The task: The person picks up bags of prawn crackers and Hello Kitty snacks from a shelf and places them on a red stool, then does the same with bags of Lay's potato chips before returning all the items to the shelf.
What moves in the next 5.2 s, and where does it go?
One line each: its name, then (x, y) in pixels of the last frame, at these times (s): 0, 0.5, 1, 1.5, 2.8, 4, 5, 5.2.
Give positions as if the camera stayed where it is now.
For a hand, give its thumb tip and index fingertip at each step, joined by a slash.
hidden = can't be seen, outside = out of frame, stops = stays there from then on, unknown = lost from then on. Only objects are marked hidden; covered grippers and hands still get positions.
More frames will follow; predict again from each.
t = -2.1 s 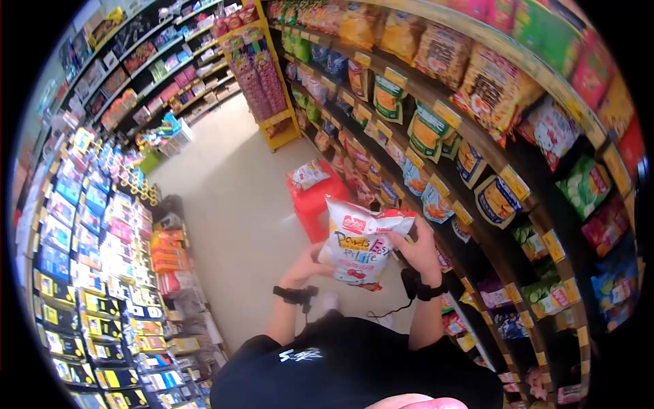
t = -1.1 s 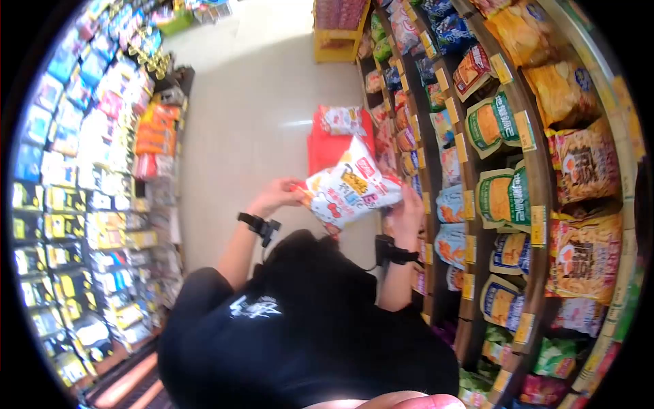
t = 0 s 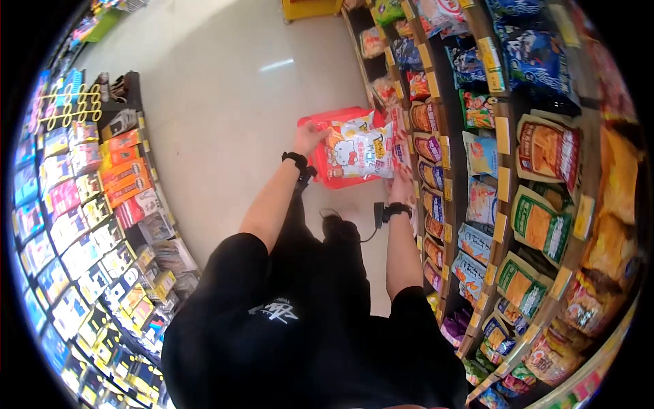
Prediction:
white Hello Kitty snack bag: (360, 151) (354, 142) (366, 151) (370, 210) (389, 386) (527, 378) stops
left hand: (328, 128)/(320, 126) (323, 118)/(319, 117) (325, 126)/(327, 126) (320, 165)/(324, 162) (385, 379)/(391, 370) (487, 387)/(504, 380) (459, 386)/(460, 380) (406, 326)/(406, 321)
right hand: (395, 166)/(394, 165) (391, 154)/(389, 154) (407, 169)/(404, 169) (411, 258)/(414, 255) (380, 403)/(391, 404) (524, 386)/(529, 382) (486, 403)/(492, 406) (451, 387)/(456, 385)

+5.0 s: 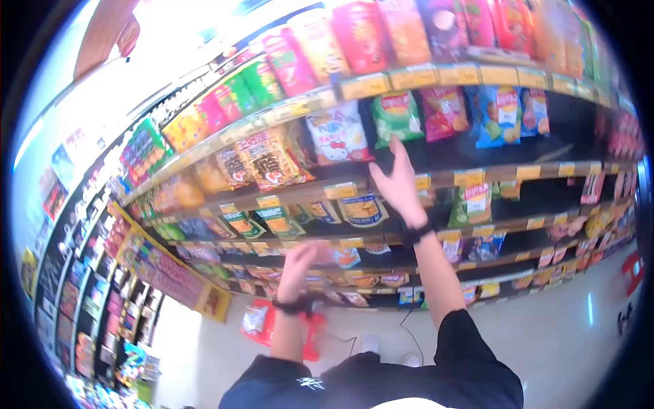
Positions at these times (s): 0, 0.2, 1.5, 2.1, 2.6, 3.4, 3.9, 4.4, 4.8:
white Hello Kitty snack bag: (254, 318) (254, 318) (254, 318) (254, 318) (257, 318) (250, 344) (283, 378) (311, 297) (337, 202)
left hand: (313, 259)/(320, 256) (307, 318)/(311, 317) (217, 381)/(221, 379) (196, 346)/(203, 347) (249, 323)/(247, 322) (242, 351)/(245, 338) (272, 369)/(282, 354) (290, 304)/(300, 282) (300, 250)/(302, 228)
right hand: (378, 168)/(395, 143) (396, 251)/(399, 241) (226, 307)/(223, 295) (258, 289)/(259, 295) (267, 307)/(275, 305) (261, 348)/(267, 342) (279, 400)/(310, 399) (309, 311)/(341, 295) (333, 208)/(358, 188)

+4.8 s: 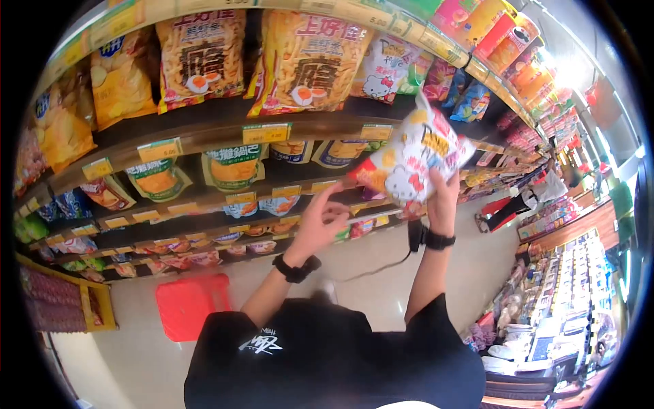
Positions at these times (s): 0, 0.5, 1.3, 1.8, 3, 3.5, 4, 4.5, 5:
white Hello Kitty snack bag: (416, 158) (399, 80) (404, 81) (407, 74) (397, 78) stops
left hand: (344, 214)/(340, 183) (370, 150)/(376, 128) (390, 126)/(394, 109) (403, 112)/(403, 103) (366, 122)/(365, 110) (443, 167)/(442, 157) (459, 185)/(456, 180) (418, 162)/(412, 158) (428, 165)/(413, 146)
right hand: (434, 168)/(445, 151) (422, 78)/(422, 66) (421, 97)/(428, 81) (424, 90)/(437, 68) (402, 132)/(425, 118) (473, 220)/(481, 212) (487, 227)/(491, 221) (473, 191)/(474, 191) (452, 172)/(452, 173)

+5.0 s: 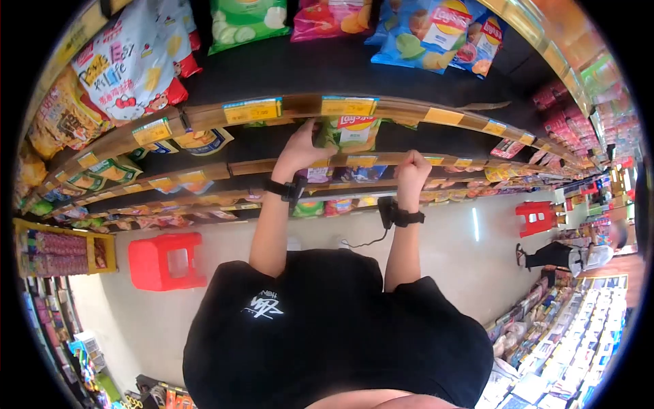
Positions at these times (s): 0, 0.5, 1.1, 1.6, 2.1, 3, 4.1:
green Lay's chip bag: (353, 133) (355, 131) (362, 174) (314, 216) (221, 315) (143, 313) (117, 313)
left hand: (335, 149)/(319, 116) (343, 142)/(328, 117) (359, 199)/(340, 182) (315, 242)/(300, 222) (233, 333)/(223, 313) (148, 329)/(147, 321) (118, 333)/(117, 322)
right hand: (405, 162)/(403, 164) (368, 142)/(378, 124) (382, 187)/(375, 162) (345, 228)/(333, 193) (237, 329)/(223, 301) (142, 309)/(133, 296) (111, 323)/(107, 311)

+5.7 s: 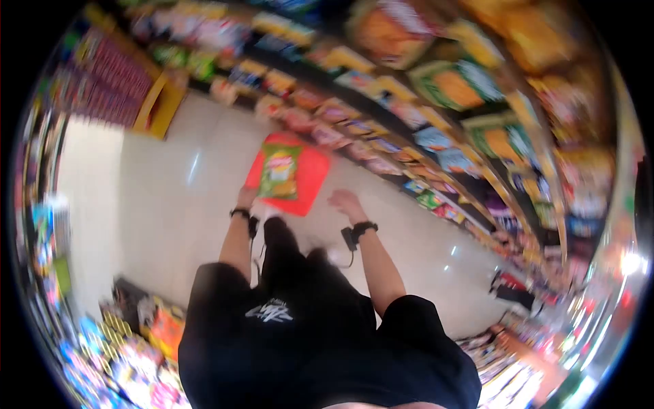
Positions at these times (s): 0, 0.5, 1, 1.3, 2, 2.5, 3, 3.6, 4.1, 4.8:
green Lay's chip bag: (544, 211) (544, 211) (544, 211) (544, 211) (544, 211) (544, 211) (539, 211) (537, 232) (513, 254) (443, 280)
left hand: (258, 192)/(254, 186) (386, 233)/(385, 234) (457, 258)/(456, 257) (478, 246)/(476, 245) (514, 230)/(513, 229) (528, 221)/(528, 216) (539, 213)/(538, 201) (535, 247)/(531, 226) (506, 277)/(503, 254) (441, 296)/(422, 291)
right hand: (337, 193)/(334, 188) (462, 282)/(459, 276) (468, 327)/(466, 322) (484, 317)/(483, 312) (533, 284)/(532, 280) (549, 240)/(549, 234) (543, 217)/(544, 210) (538, 241)/(537, 229) (524, 252)/(517, 238) (458, 271)/(448, 265)

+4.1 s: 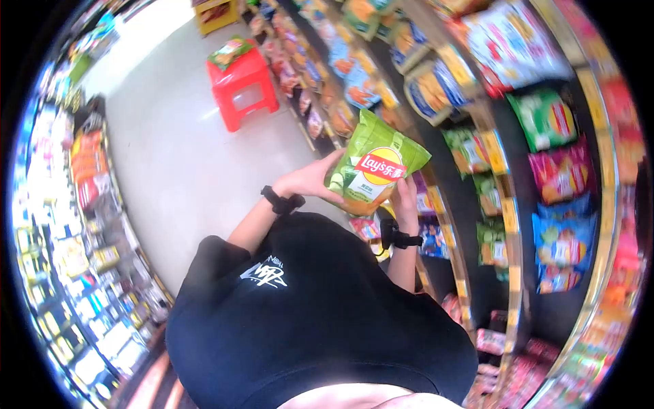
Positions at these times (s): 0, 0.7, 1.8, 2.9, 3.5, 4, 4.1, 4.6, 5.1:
green Lay's chip bag: (374, 166) (235, 105) (249, 68) stops
left hand: (344, 201)/(348, 148) (223, 135)/(214, 121) (226, 70)/(225, 77) (276, 81)/(276, 87) (359, 167)/(360, 170) (421, 214)/(420, 218) (435, 214)/(433, 218) (475, 229)/(479, 220) (481, 240)/(485, 232)
right hand: (400, 176)/(396, 159) (250, 87)/(248, 83) (263, 65)/(264, 69) (341, 121)/(340, 122) (417, 255)/(418, 251) (447, 293)/(447, 291) (457, 290)/(458, 288) (505, 279)/(505, 279) (490, 271)/(491, 267)

